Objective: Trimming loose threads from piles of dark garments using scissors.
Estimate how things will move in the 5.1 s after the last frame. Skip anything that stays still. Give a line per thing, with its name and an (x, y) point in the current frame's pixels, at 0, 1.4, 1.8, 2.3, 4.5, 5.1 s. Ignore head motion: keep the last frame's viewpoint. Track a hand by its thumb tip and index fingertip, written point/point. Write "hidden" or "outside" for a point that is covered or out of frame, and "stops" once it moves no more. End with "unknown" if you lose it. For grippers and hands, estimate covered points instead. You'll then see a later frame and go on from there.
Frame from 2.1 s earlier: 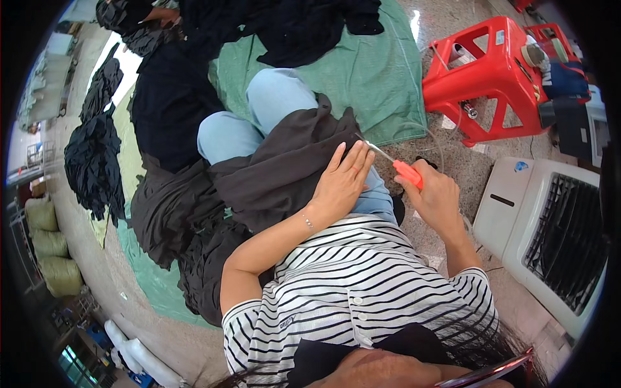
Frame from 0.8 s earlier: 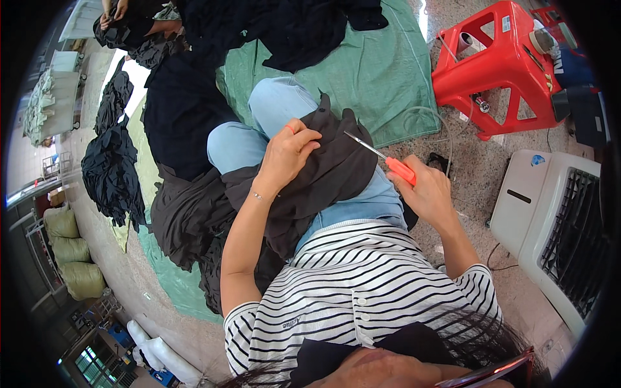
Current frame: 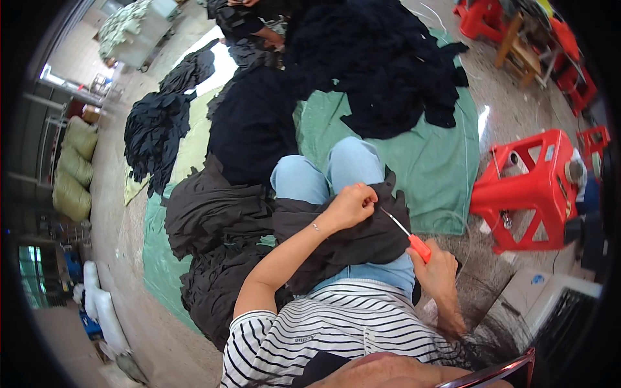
red-handled thread trimming tool: (416, 244) (440, 221) (426, 225) (412, 223) (421, 184) (426, 173)
dark gray garment: (340, 241) (350, 227) (345, 233) (341, 235) (178, 226) (213, 213)
left hand: (371, 204)/(373, 199) (378, 166)/(383, 162) (376, 185)/(377, 182) (372, 186)/(373, 182) (63, 200)/(59, 198) (276, 297)/(264, 282)
right hand: (409, 251)/(425, 253) (432, 223)/(443, 225) (420, 230)/(434, 234) (408, 230)/(422, 230) (409, 188)/(418, 185) (413, 184)/(422, 169)

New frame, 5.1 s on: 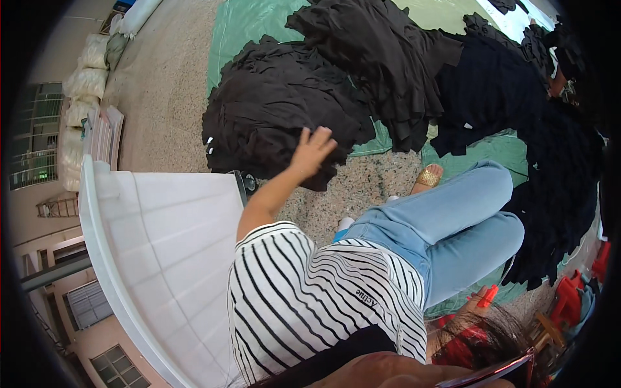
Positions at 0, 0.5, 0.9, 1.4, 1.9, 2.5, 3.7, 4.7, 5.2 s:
red-handled thread trimming tool: (490, 294) (490, 296) (494, 291) (488, 295) (490, 296) (489, 298) (488, 286) (493, 369) (464, 311)
dark gray garment: hidden hidden hidden hidden hidden (202, 96) (480, 240) (493, 270) (478, 235)
left hand: (320, 163)/(334, 143) (303, 135)/(306, 132) (242, 95)/(238, 86) (285, 139)/(298, 123) (252, 110)/(254, 95) (87, 86)/(88, 65) (467, 210)/(491, 207) (513, 190)/(522, 200) (423, 233)/(433, 229)
right hand: (484, 287)/(490, 287) (486, 288)/(489, 289) (488, 285)/(495, 284) (482, 289)/(488, 289) (485, 288)/(491, 288) (487, 292)/(489, 292) (490, 279)/(488, 277) (491, 356)/(502, 358) (456, 310)/(473, 310)

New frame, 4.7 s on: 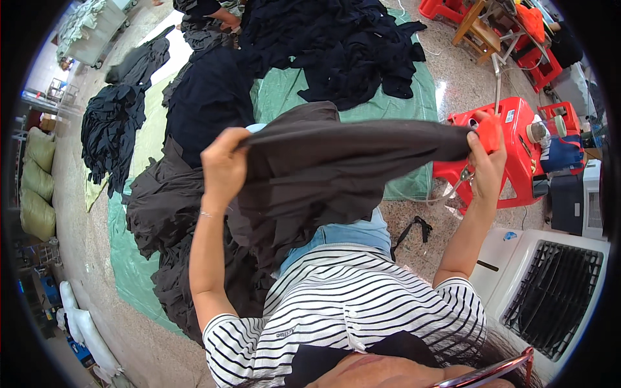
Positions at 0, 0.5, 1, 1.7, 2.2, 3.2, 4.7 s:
red-handled thread trimming tool: (492, 128) (417, 166) (395, 213) (397, 196) (388, 190) (403, 226) (402, 225)
dark gray garment: (320, 170) (298, 175) (294, 169) (301, 172) (304, 168) stops
left hand: (241, 145)/(248, 134) (275, 245)/(272, 235) (331, 179)/(334, 172) (338, 153)/(338, 148) (327, 148)/(329, 143) (346, 190)/(339, 184) (355, 175)/(355, 176)
right hand: (470, 135)/(478, 114) (414, 178)/(420, 153) (388, 224)/(397, 203) (390, 202)/(402, 198) (380, 198)/(400, 196) (396, 233)/(408, 226) (397, 231)/(412, 233)

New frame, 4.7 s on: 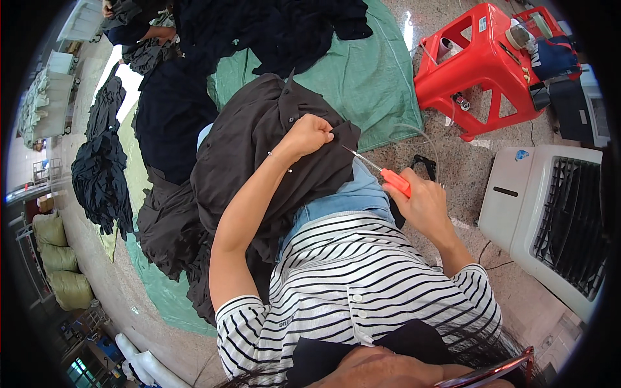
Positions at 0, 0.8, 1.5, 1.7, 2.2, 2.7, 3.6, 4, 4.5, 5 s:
red-handled thread trimming tool: (391, 178) (418, 132) (390, 90) (381, 103) (376, 103) (315, 75) (372, 65) (387, 124) (383, 156) (391, 140)
dark gray garment: (272, 150) (267, 163) (137, 268) (135, 251) (170, 212) stops
dark gray garment: hidden hidden (298, 149) (298, 149) (298, 149) (288, 161) (273, 166) (277, 166) (278, 171) (285, 172)
left hand: (330, 137)/(331, 138) (283, 89)/(284, 76) (49, 296)/(48, 296) (74, 247)/(66, 249) (249, 137)/(217, 120) (224, 168)/(220, 164) (283, 254)/(281, 248) (298, 145)/(299, 137) (314, 134)/(314, 130) (323, 116)/(326, 107)
right hand: (387, 187)/(406, 184) (411, 136)/(416, 130) (384, 97)/(391, 87) (369, 108)/(376, 98) (363, 107)/(370, 104) (304, 78)/(307, 82) (363, 73)/(366, 54) (383, 139)/(387, 104) (379, 167)/(397, 160) (386, 150)/(403, 147)

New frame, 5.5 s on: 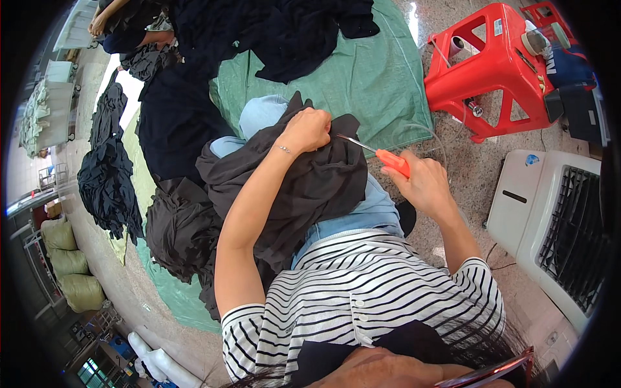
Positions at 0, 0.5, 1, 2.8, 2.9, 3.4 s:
red-handled thread trimming tool: (389, 159) (426, 174) (398, 188) (410, 116) (406, 115) (389, 122)
dark gray garment: (291, 179) (292, 185) (287, 185) (160, 236) (156, 235) (174, 228)
left hand: (322, 133)/(321, 130) (340, 165)/(333, 154) (333, 147)/(324, 148) (79, 301)/(73, 298) (75, 307)/(70, 305) (114, 234)/(114, 234)
right hand: (386, 171)/(405, 167) (414, 185)/(429, 181) (394, 197)/(411, 192) (401, 124)/(407, 116) (397, 123)/(404, 115) (380, 132)/(388, 120)

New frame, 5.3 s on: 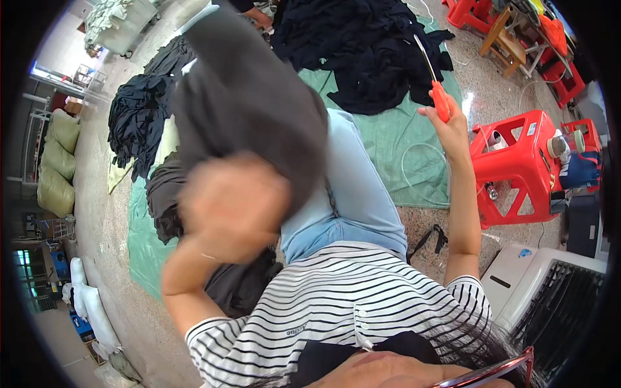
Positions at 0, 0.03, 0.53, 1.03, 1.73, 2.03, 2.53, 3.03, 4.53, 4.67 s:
red-handled thread trimming tool: (439, 98) (435, 103) (332, 140) (495, 101) (340, 126) (435, 44) (506, 96) (425, 180) (407, 176) (402, 172)
dark gray garment: (252, 112) (261, 136) (305, 186) (346, 163) (323, 182) (329, 170) (305, 133) (325, 168) (321, 189) (321, 187)
left hand: (234, 182)/(238, 160) (292, 218)/(307, 205) (319, 243)/(328, 222) (284, 191)/(274, 171) (300, 224)/(285, 202) (276, 215)/(271, 199) (224, 207)/(219, 179) (350, 169)/(351, 164) (353, 135)/(353, 132) (350, 134)/(350, 131)
right hand: (423, 106)/(426, 91) (424, 113)/(427, 98) (335, 158)/(340, 132) (488, 112)/(497, 92) (346, 146)/(341, 114) (416, 62)/(423, 39) (486, 102)/(495, 81) (420, 189)/(429, 169) (404, 183)/(416, 186) (400, 178)/(411, 181)

